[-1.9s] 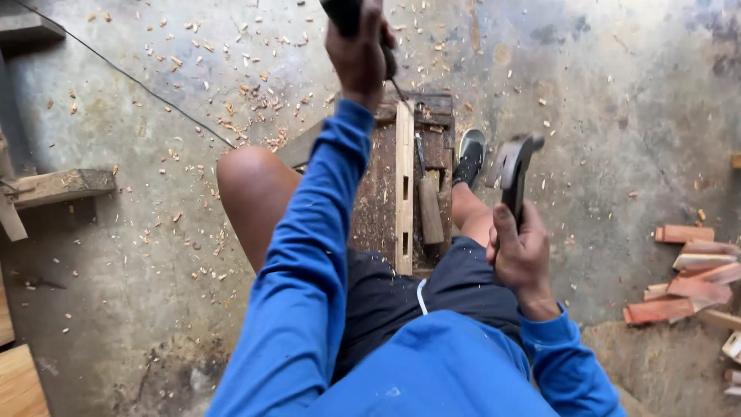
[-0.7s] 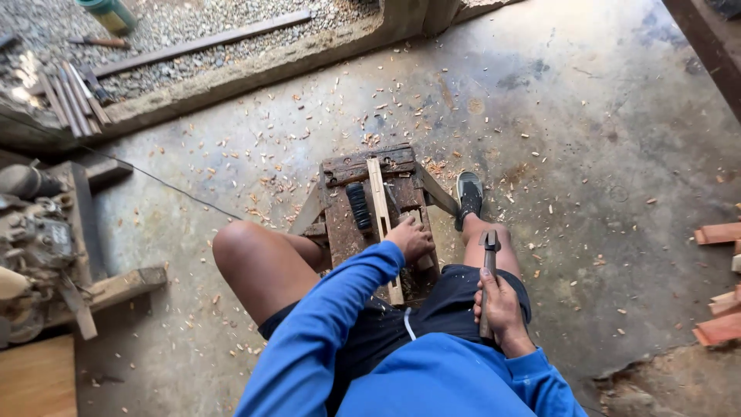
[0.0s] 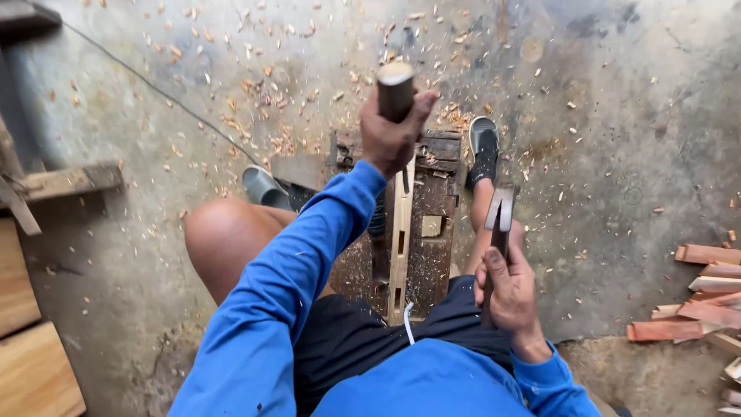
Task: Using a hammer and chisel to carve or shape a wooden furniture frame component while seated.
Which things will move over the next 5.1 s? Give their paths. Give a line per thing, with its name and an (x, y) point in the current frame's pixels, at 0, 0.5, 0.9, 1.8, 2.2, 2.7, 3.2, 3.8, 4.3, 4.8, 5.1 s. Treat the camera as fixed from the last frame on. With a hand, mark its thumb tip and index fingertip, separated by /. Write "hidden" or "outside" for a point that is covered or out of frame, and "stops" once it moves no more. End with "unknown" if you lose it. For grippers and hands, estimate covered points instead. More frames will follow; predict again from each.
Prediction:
claw hammer: (498, 241) (488, 207) (624, 145) (507, 107) (514, 134) (507, 149) (525, 120) (469, 106) (534, 84) (536, 86) (545, 216)
wooden-handled chisel: (397, 114) (415, 131) (421, 142) (402, 118) (421, 118) (422, 139) (419, 143) (418, 129) (415, 120) (458, 170) (402, 142)
left hand: (427, 100)/(414, 96) (449, 120)/(437, 101) (448, 147)/(443, 130) (429, 104)/(412, 101) (446, 116)/(435, 97) (446, 140)/(436, 115) (442, 143)/(431, 115) (441, 127)/(422, 103) (438, 121)/(423, 107) (462, 180)/(463, 156) (427, 169)/(410, 148)
right hand: (493, 255)/(484, 238) (483, 217)/(476, 224) (614, 135)/(591, 136) (499, 130)/(502, 151) (507, 148)/(506, 168) (501, 165)/(499, 181) (512, 143)/(508, 140) (458, 117)/(491, 125) (509, 80)/(517, 80) (541, 31)/(528, 55) (546, 214)/(532, 224)

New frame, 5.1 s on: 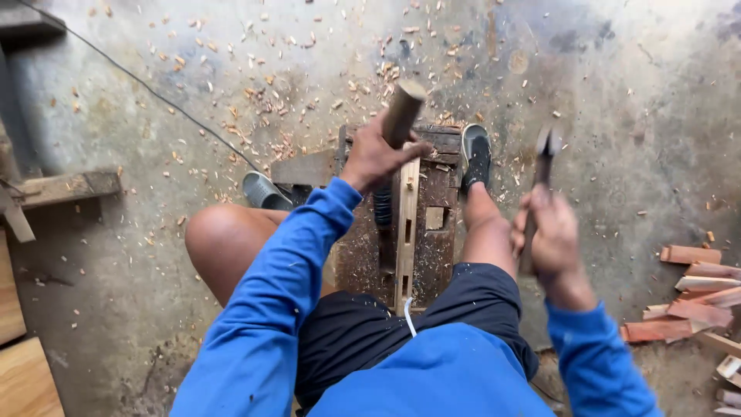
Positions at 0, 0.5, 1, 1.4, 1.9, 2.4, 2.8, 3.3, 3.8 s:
claw hammer: (538, 191) (515, 261) (496, 267) (483, 259) (470, 255) (466, 251) (443, 301) (424, 254) (421, 292)
wooden-handled chisel: (399, 125) (402, 124) (424, 102) (388, 115) (400, 187) (409, 204) stops
left hand: (425, 151)/(407, 131) (414, 152)/(405, 116) (440, 116)/(428, 84) (424, 118)/(406, 92) (427, 202)/(420, 180) (428, 216)/(424, 206) (426, 208)/(426, 199) (429, 214)/(428, 206) (429, 212)/(429, 204)
right hand: (539, 189)/(526, 200) (517, 258)/(502, 265) (500, 262)/(484, 268) (484, 256)/(471, 263) (469, 254)/(459, 262) (460, 261)/(456, 262) (439, 285)/(453, 273) (436, 267)/(442, 259) (429, 284)/(435, 275)

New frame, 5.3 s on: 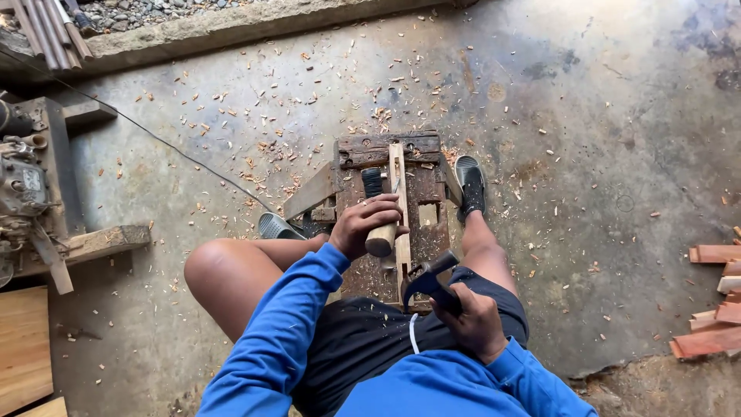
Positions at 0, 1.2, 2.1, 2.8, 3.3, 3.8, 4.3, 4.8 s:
claw hammer: (438, 290) (424, 336) (417, 323) (417, 329) (445, 297) (462, 275) (459, 275) (456, 268)
wooden-handled chisel: (383, 226) (397, 232) (399, 232) (397, 221) (354, 144) (368, 126) (393, 127) (400, 130)
left hand: (404, 235)/(399, 217) (412, 237)/(409, 225) (413, 236)/(413, 228) (403, 224)/(409, 216) (386, 139)/(366, 125) (386, 126)/(367, 115) (413, 139)/(395, 108) (420, 144)/(402, 111)
right hand: (434, 302)/(448, 292) (424, 307)/(429, 295) (428, 298)/(425, 292) (419, 310)/(425, 298) (436, 303)/(451, 290) (449, 284)/(463, 284) (444, 283)/(459, 285) (442, 277)/(455, 276)

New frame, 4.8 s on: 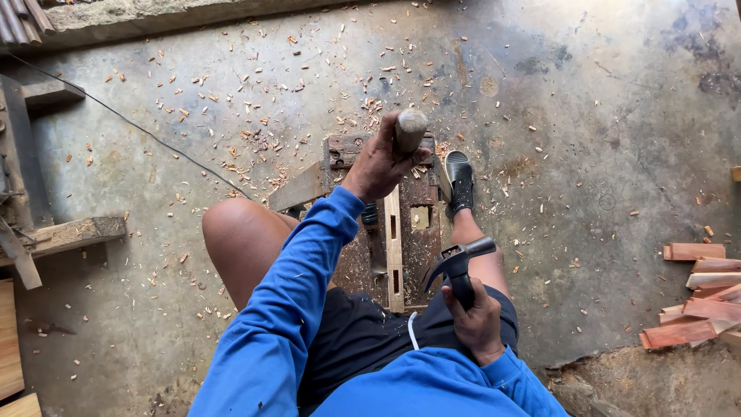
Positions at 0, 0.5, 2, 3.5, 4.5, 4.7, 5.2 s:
claw hammer: (460, 280) (506, 221) (482, 310) (456, 300) (614, 224) (437, 174) (443, 183)
wooden-handled chisel: (406, 139) (410, 157) (366, 102) (409, 156) (408, 169) (402, 174) (409, 189)
left hand: (428, 154)/(410, 118) (429, 168)/(425, 141) (392, 96)/(377, 74) (442, 164)/(426, 142) (436, 170)/(421, 148) (432, 177)/(422, 146) (433, 194)/(427, 172)
right hand: (445, 289)/(459, 288) (487, 237)/(492, 232) (479, 307)/(471, 324) (452, 296)/(448, 315) (536, 223)/(522, 218) (450, 198)/(464, 186) (440, 204)/(456, 205)

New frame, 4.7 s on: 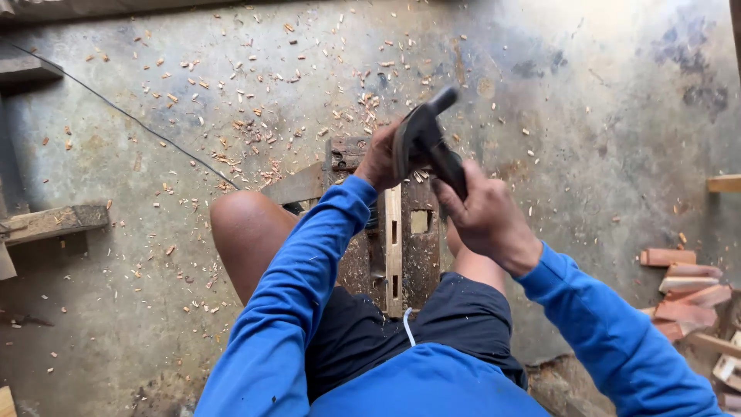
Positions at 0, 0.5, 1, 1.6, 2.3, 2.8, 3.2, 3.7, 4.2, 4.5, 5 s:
claw hammer: (442, 160) (447, 169) (483, 242) (471, 244) (476, 209) (406, 150) (426, 159) (480, 294) stops
wooden-handled chisel: (402, 156) (407, 172) (406, 160) (382, 138) (371, 141) (374, 148) (393, 159) (336, 139) (435, 216) (436, 215) (419, 230)
black-handled chisel: (373, 234) (373, 234) (373, 234) (373, 234) (373, 234) (373, 234) (373, 234) (373, 234) (373, 234) (373, 234) (385, 211)
left hand: (433, 161)/(425, 127) (433, 179)/(428, 155) (427, 159)/(419, 149) (410, 134)/(400, 129) (399, 134)/(390, 130) (409, 141)/(392, 117) (430, 141)/(422, 126) (373, 128)/(357, 121) (427, 245)/(450, 232) (423, 248)/(448, 231) (397, 177)/(382, 158)
right hand: (455, 186)/(469, 173) (444, 191)/(459, 192) (484, 247)/(472, 260) (470, 250)/(457, 264) (472, 222)/(463, 230) (422, 171)/(438, 153) (460, 188)/(471, 172) (478, 288)/(468, 304) (487, 283)/(473, 298) (484, 279)/(471, 294) (481, 277)/(471, 290)

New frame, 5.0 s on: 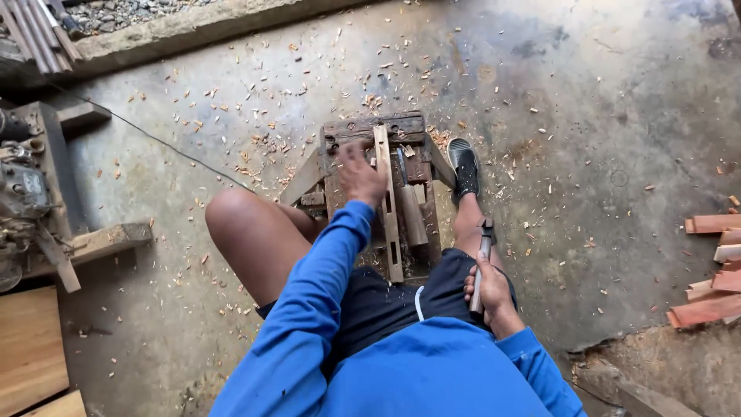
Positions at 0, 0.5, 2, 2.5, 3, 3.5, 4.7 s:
claw hammer: (482, 266) (477, 263) (468, 258) (467, 166) (402, 116) (410, 144) (441, 143)
black-handled chisel: (359, 180) (332, 133) (356, 96) (357, 112) (352, 121) (350, 108) (352, 129)
left hand: (386, 163)/(371, 147) (331, 114)/(329, 99) (416, 101)/(404, 86) (413, 123)/(399, 105) (403, 126)/(388, 109) (399, 107)/(386, 89) (410, 123)/(398, 109)
right hand: (482, 254)/(473, 269) (476, 251)/(469, 269) (466, 251)/(461, 271) (463, 173)/(460, 189) (396, 148)/(414, 140) (402, 171)/(418, 174) (433, 171)/(433, 180)

